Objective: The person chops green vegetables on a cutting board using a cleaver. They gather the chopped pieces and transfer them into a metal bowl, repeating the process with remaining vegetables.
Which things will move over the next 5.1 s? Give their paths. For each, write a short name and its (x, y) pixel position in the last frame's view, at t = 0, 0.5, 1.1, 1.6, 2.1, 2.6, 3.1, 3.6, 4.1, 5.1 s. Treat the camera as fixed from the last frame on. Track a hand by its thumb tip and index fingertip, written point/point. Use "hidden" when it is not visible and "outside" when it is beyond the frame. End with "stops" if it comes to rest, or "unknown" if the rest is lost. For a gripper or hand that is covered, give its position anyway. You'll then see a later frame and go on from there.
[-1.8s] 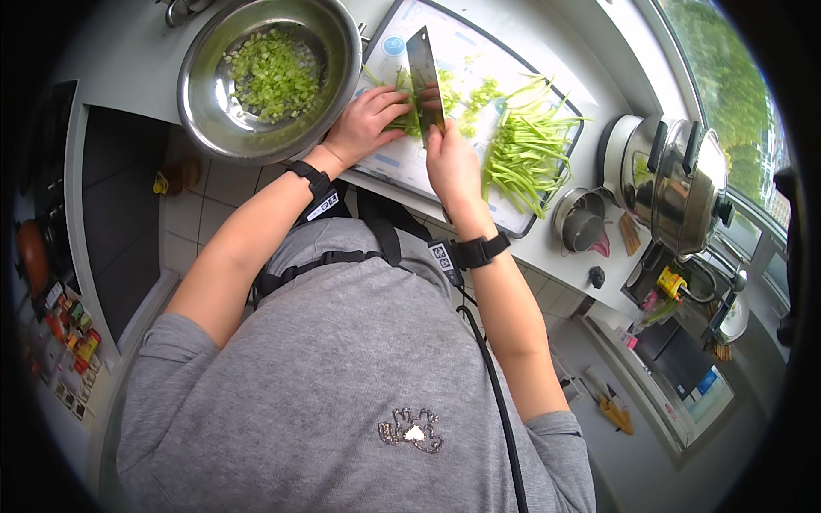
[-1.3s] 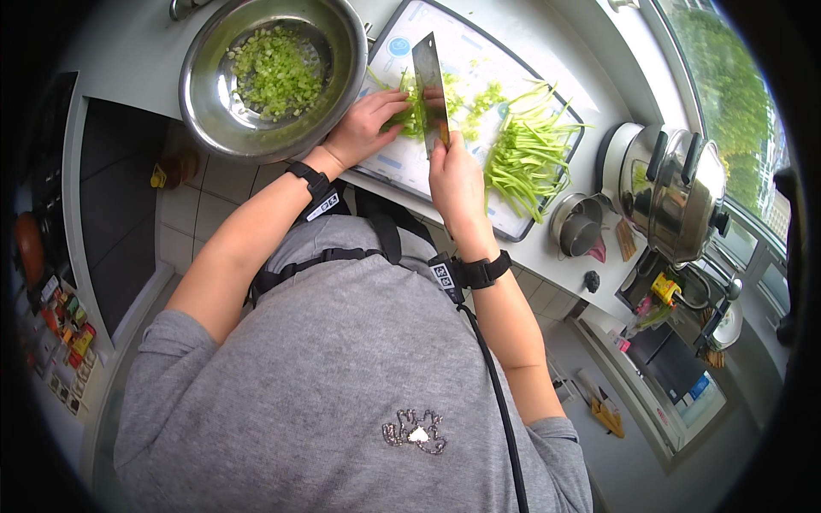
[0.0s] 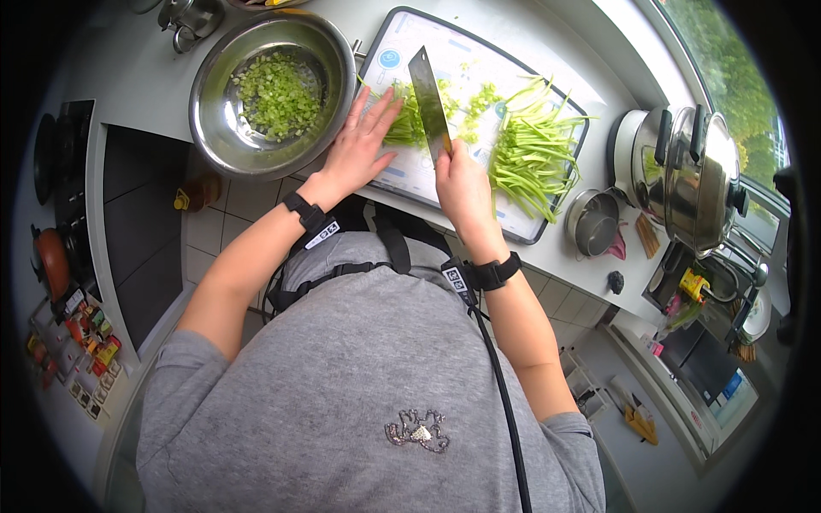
steel cleaver: (430, 103) (421, 101) (441, 99) (442, 104) (423, 109) (425, 108) (421, 104) (422, 88) (424, 99) (413, 98)
left hand: (393, 152)/(400, 102) (398, 139)/(400, 100) (410, 142)/(410, 107) (413, 138)/(411, 114) (408, 133)/(410, 123) (407, 129)/(408, 122) (408, 128)/(409, 119) (410, 139)/(409, 123) (407, 135)/(411, 123) (399, 132)/(404, 125)
right hand: (441, 154)/(448, 155) (428, 151)/(435, 151) (452, 154)/(459, 153) (454, 161)/(461, 161) (435, 162)/(443, 162) (437, 158)/(444, 159) (430, 151)/(438, 151) (430, 136)/(437, 137) (432, 150)/(439, 147) (419, 147)/(429, 147)

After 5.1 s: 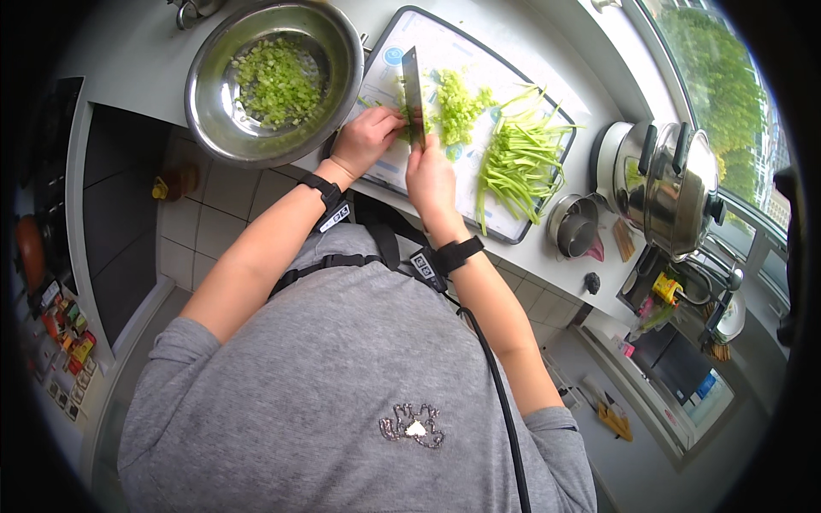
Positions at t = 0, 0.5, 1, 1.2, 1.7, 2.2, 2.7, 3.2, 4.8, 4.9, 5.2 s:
steel cleaver: (413, 96) (415, 97) (432, 103) (421, 106) (415, 102) (418, 102) (418, 95) (418, 89) (420, 97) stops
right hand: (415, 145)/(423, 146) (415, 145)/(422, 145) (435, 148)/(441, 148) (427, 151)/(435, 152) (423, 154)/(432, 155) (426, 153)/(433, 152) (424, 147)/(430, 148) (420, 139)/(427, 139) (422, 146)/(428, 147) stops

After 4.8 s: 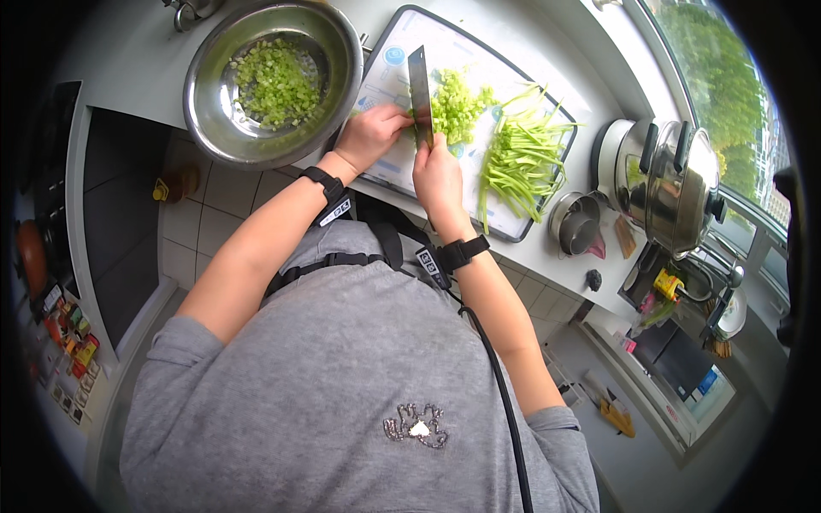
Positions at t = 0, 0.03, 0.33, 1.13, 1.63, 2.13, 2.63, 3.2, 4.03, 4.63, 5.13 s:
steel cleaver: (421, 96) (421, 96) (418, 100) (409, 98) (401, 94) (399, 89) (397, 96) (406, 100) (438, 103) (418, 106) (404, 103)
small bunch of celery stalks: (409, 117) (410, 116) (405, 119) (396, 123) (392, 120) (386, 120) (384, 125) (392, 127) (400, 134) (391, 128) (390, 127)
left hand: (400, 130)/(408, 121) (399, 129)/(409, 121) (395, 126)/(403, 120) (388, 127)/(394, 122) (382, 129)/(392, 120) (376, 132)/(381, 127) (377, 131)/(380, 127) (384, 133)/(387, 128) (404, 152)/(398, 117) (381, 139)/(386, 126) (382, 133)/(383, 128)
right hand: (423, 146)/(429, 146) (423, 144)/(429, 144) (422, 148)/(429, 149) (416, 147)/(424, 150) (407, 142)/(415, 144) (405, 138)/(413, 141) (404, 148)/(411, 151) (413, 151)/(419, 153) (435, 151)/(439, 143) (426, 154)/(431, 153) (411, 152)/(419, 153)

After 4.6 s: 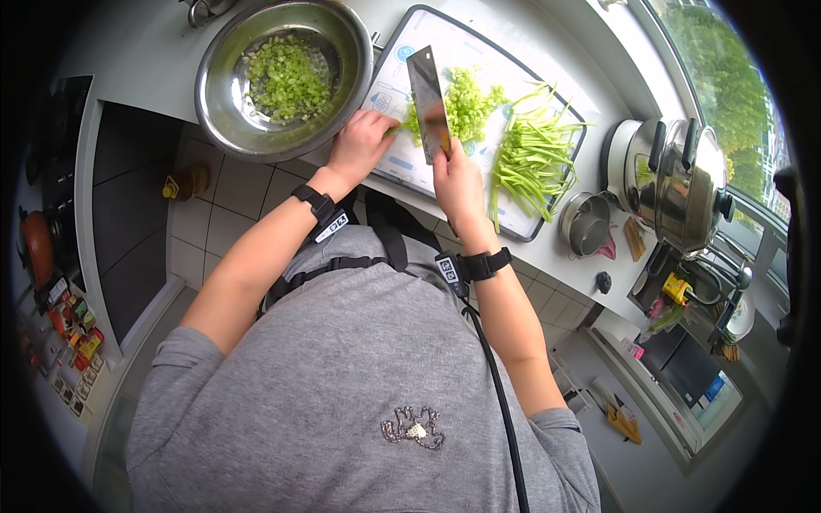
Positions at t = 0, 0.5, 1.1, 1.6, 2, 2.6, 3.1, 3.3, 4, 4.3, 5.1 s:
steel cleaver: (428, 103) (414, 100) (407, 102) (412, 101) (417, 101) (417, 107) (410, 110) (409, 109) (400, 112) (435, 102) (509, 144)
left hand: (392, 137)/(397, 123) (393, 130)/(394, 125) (386, 133)/(388, 128) (390, 129)/(391, 124) (398, 124)/(399, 120) (403, 122)/(398, 108) (388, 125)/(389, 120) (390, 121)/(390, 117) (387, 122)/(382, 110) (402, 119)/(403, 107) (456, 125)/(445, 71)
right hand: (436, 151)/(442, 150) (422, 149)/(429, 150) (414, 152)/(422, 154) (420, 153)/(427, 154) (424, 153)/(433, 156) (425, 156)/(433, 158) (420, 159)/(428, 159) (418, 161)/(427, 160) (409, 165)/(419, 164) (437, 150)/(444, 151) (496, 171)/(488, 185)

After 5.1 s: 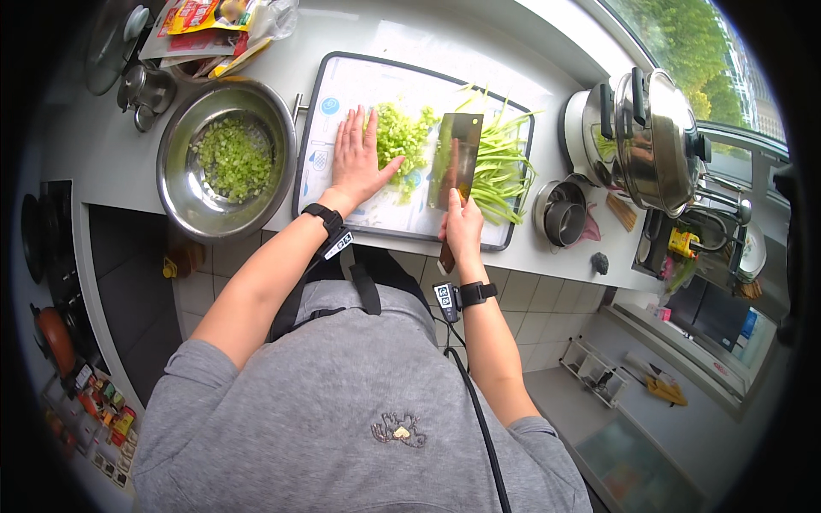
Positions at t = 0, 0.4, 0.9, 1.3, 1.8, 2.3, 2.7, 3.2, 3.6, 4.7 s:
steel cleaver: (457, 159) (428, 154) (431, 123) (265, 117) (276, 123) (273, 158) (437, 120) (395, 108) (432, 158) (387, 140)
pile of chopped celery: (402, 141) (406, 141) (401, 105) (241, 130) (234, 158) stops
left hand: (400, 157)/(373, 109) (428, 155)/(416, 114) (425, 118)/(416, 90) (252, 124)/(243, 115) (282, 132)/(242, 99) (243, 118)/(216, 94) (228, 128)/(228, 113) (236, 121)/(240, 100) (380, 198)/(373, 133) (386, 139)/(373, 110)
right hand: (451, 189)/(448, 205) (418, 191)/(416, 211) (419, 172)/(420, 194) (284, 156)/(300, 173) (294, 153)/(305, 168) (296, 180)/(316, 189) (436, 159)/(439, 169) (423, 153)/(425, 148) (441, 199)/(441, 196) (376, 184)/(375, 193)

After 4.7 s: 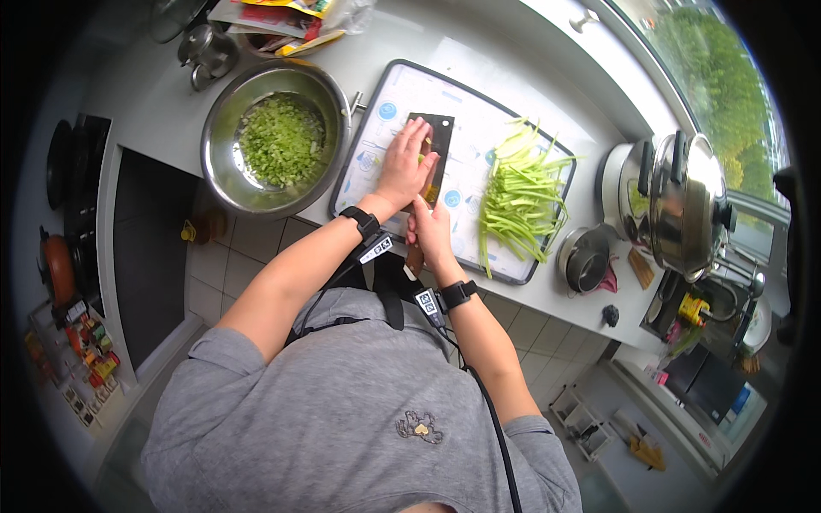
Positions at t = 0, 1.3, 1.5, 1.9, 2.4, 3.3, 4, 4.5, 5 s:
steel cleaver: (435, 156) (334, 132) (341, 130) (414, 133) (594, 225) (528, 280) (534, 275) (545, 270) (549, 232)
large bunch of long celery stalks: (523, 196) (523, 196) (523, 196) (523, 196) (522, 188) (506, 184) (514, 194) (517, 190) (484, 195)
left hand: (434, 155)/(428, 124) (299, 156)/(287, 116) (287, 154)/(281, 128) (279, 124)/(282, 95) (473, 232)/(492, 234) (523, 163)/(506, 103) (486, 223)/(537, 172) (482, 190)/(537, 178) (467, 170)/(504, 192)
right hand: (416, 196)/(413, 205) (342, 172)/(348, 182) (345, 171)/(348, 177) (412, 178)/(409, 181) (570, 254)/(566, 254) (526, 318)/(522, 321) (525, 309)/(520, 311) (534, 305)/(528, 305) (539, 268)/(534, 270)

